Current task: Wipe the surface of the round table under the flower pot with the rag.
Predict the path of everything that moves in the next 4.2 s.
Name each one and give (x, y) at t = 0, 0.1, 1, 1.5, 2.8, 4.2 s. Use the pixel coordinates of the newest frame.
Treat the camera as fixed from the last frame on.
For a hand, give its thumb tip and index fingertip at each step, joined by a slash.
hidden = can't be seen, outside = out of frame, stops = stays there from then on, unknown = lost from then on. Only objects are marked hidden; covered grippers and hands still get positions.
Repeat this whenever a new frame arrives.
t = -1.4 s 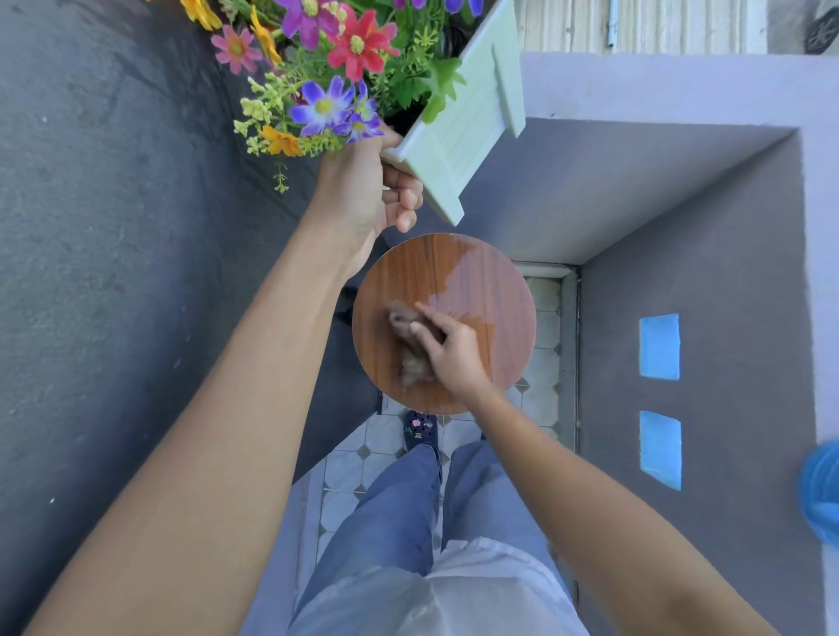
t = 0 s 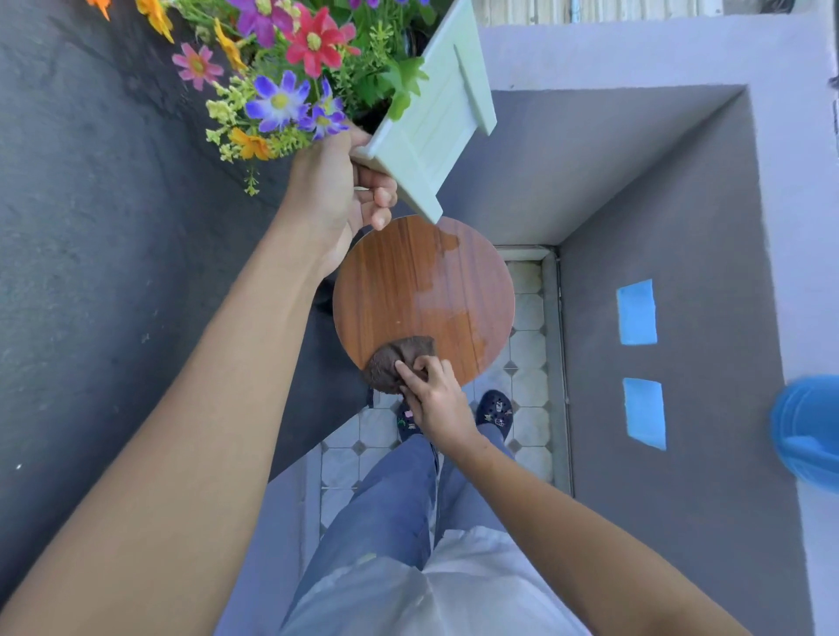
pale green pot of colorful flowers: (363, 72) (362, 73) (352, 67) (344, 61) (347, 28) (376, 171)
brown rag: (397, 363) (418, 368) (488, 294) (459, 284) (409, 223) (440, 371)
left hand: (365, 149)/(388, 155) (366, 151)/(389, 156) (357, 141)/(384, 150) (353, 125)/(377, 138) (347, 94)/(370, 104) (383, 257)/(407, 260)
right hand: (407, 386)/(401, 363) (434, 387)/(425, 366) (493, 316)/(494, 293) (470, 298)/(468, 277) (411, 242)/(409, 224) (456, 392)/(448, 370)

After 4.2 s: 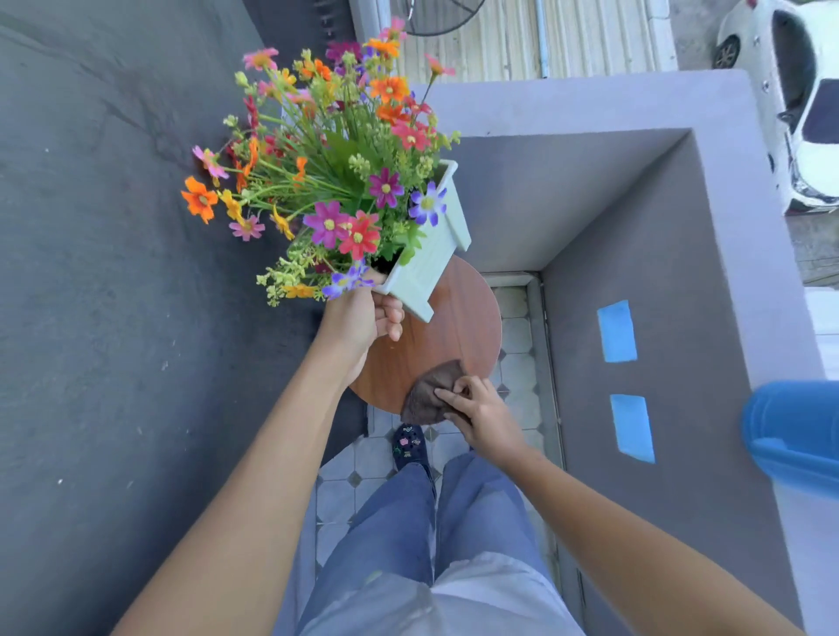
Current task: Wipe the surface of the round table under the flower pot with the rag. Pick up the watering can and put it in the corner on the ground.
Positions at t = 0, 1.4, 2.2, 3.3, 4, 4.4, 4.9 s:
pale green pot of colorful flowers: (367, 210) (416, 326) (416, 326) (416, 326) hidden hidden hidden
brown rag: (433, 393) (668, 458) outside outside (545, 393) (533, 389) (518, 372)
blue watering can: (794, 435) (794, 435) outside (692, 395) (513, 364) (517, 368) (530, 371)
left hand: (375, 286)/(397, 288) (534, 400)/(523, 394) outside (743, 352)/(720, 386) (518, 362)/(508, 372) (515, 361)/(507, 370) (510, 361)/(509, 359)
right hand: (449, 412)/(440, 392) (683, 452)/(676, 423) outside outside (550, 389)/(545, 384) (544, 383)/(532, 382) (525, 379)/(532, 366)

